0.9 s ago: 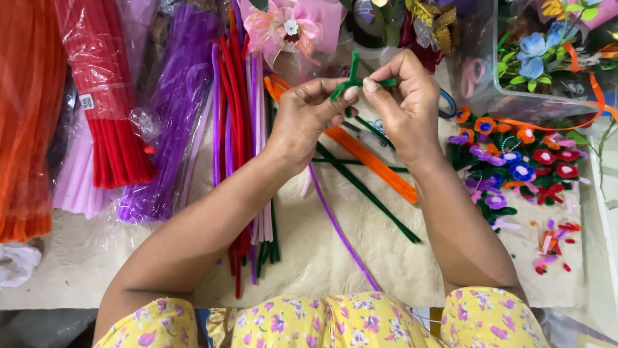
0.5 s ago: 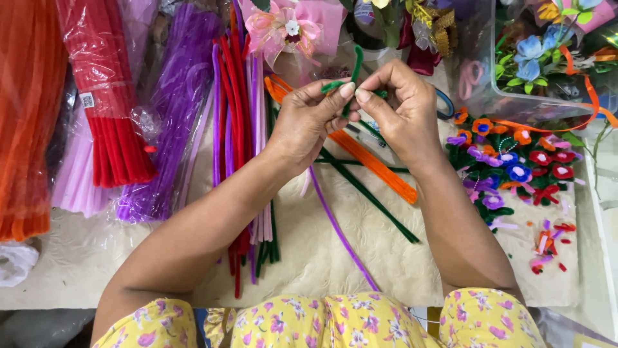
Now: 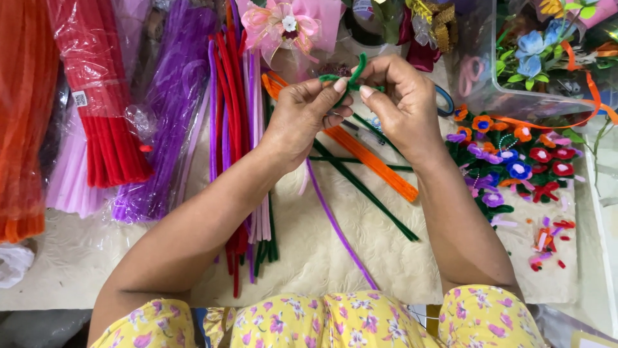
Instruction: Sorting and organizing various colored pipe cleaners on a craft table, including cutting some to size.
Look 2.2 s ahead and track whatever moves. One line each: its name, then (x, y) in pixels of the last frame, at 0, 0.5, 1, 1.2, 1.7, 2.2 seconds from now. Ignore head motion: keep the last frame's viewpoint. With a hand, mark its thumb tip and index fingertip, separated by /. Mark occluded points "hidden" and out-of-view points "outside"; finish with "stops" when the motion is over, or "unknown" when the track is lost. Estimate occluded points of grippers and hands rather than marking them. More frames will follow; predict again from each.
left hand: (343, 84)/(351, 90) (345, 80)/(353, 98) (351, 95)/(358, 89) (348, 88)/(354, 83) (347, 84)/(350, 98) (342, 80)/(344, 94)
right hand: (363, 89)/(357, 77) (373, 87)/(352, 88) (378, 87)/(363, 82) (378, 83)/(379, 77) (372, 78)/(362, 71) (365, 83)/(368, 86)

